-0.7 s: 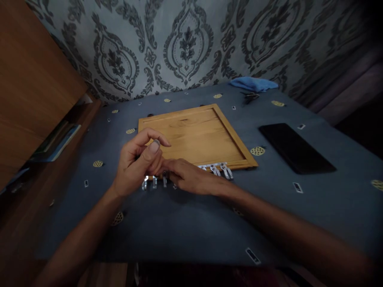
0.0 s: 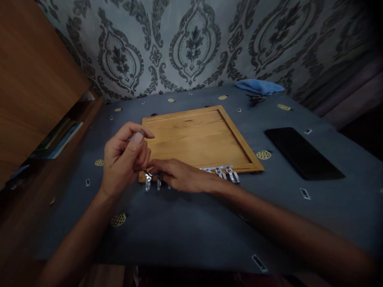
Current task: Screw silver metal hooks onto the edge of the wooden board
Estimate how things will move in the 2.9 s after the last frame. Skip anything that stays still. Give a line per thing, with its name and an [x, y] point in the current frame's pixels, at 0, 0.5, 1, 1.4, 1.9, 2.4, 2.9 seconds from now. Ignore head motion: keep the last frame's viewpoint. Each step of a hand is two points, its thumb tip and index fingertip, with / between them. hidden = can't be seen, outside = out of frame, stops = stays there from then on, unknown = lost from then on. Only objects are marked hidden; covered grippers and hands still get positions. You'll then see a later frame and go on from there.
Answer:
small screwdriver: [141, 134] [142, 137] [140, 138] [131, 134] [143, 141] [145, 145] [151, 151]
left hand: [145, 130]/[153, 139] [147, 135]/[155, 142] [148, 136]/[155, 143] [141, 133]/[148, 139] [149, 139]/[156, 144] [151, 145]/[158, 149] [155, 152]/[163, 155]

